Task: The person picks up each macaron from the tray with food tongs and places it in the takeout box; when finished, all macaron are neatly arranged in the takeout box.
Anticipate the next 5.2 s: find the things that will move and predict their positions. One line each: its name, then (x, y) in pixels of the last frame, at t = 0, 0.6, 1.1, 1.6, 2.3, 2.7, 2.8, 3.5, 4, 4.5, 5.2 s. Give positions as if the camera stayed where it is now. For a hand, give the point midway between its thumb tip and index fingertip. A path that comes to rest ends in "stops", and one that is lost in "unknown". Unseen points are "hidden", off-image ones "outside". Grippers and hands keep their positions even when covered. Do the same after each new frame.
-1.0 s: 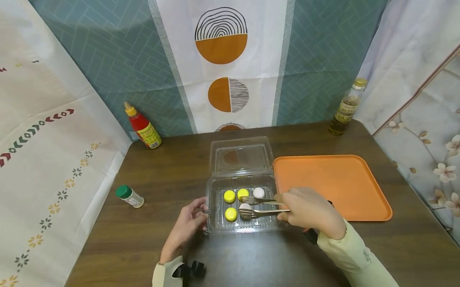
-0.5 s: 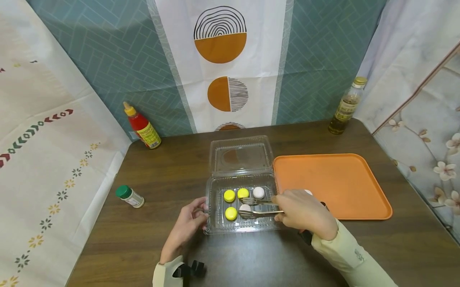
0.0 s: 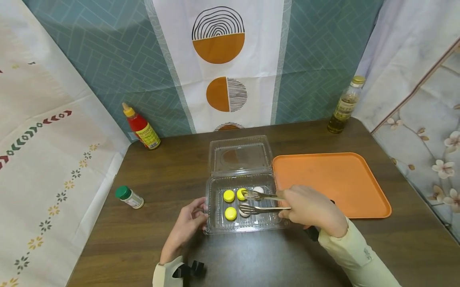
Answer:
metal food tongs: (267, 203) (287, 190) (315, 190) (329, 199) (328, 201) (324, 195) (322, 194) (306, 190) (292, 196) (284, 202) (279, 206)
pale pink macaron: (306, 195) (306, 195) (306, 195) (306, 195) (306, 194) (301, 188) (297, 185) (280, 182) (269, 193) (263, 204) (261, 210)
right hand: (277, 209) (298, 198) (323, 202) (337, 208) (338, 212) (333, 204) (332, 202) (316, 197) (304, 203) (297, 205) (293, 212)

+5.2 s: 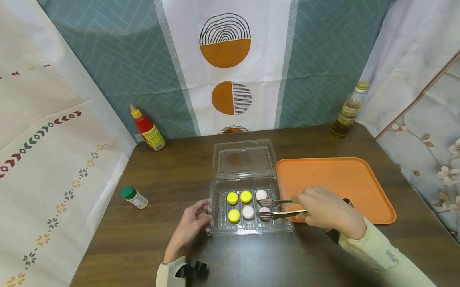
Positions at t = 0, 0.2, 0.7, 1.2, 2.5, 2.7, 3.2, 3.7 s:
metal food tongs: (282, 209) (282, 209) (283, 207) (292, 194) (369, 167) (381, 170) (391, 172) (392, 175)
right hand: (297, 215) (296, 214) (294, 212) (304, 200) (379, 183) (393, 184) (401, 190) (403, 191)

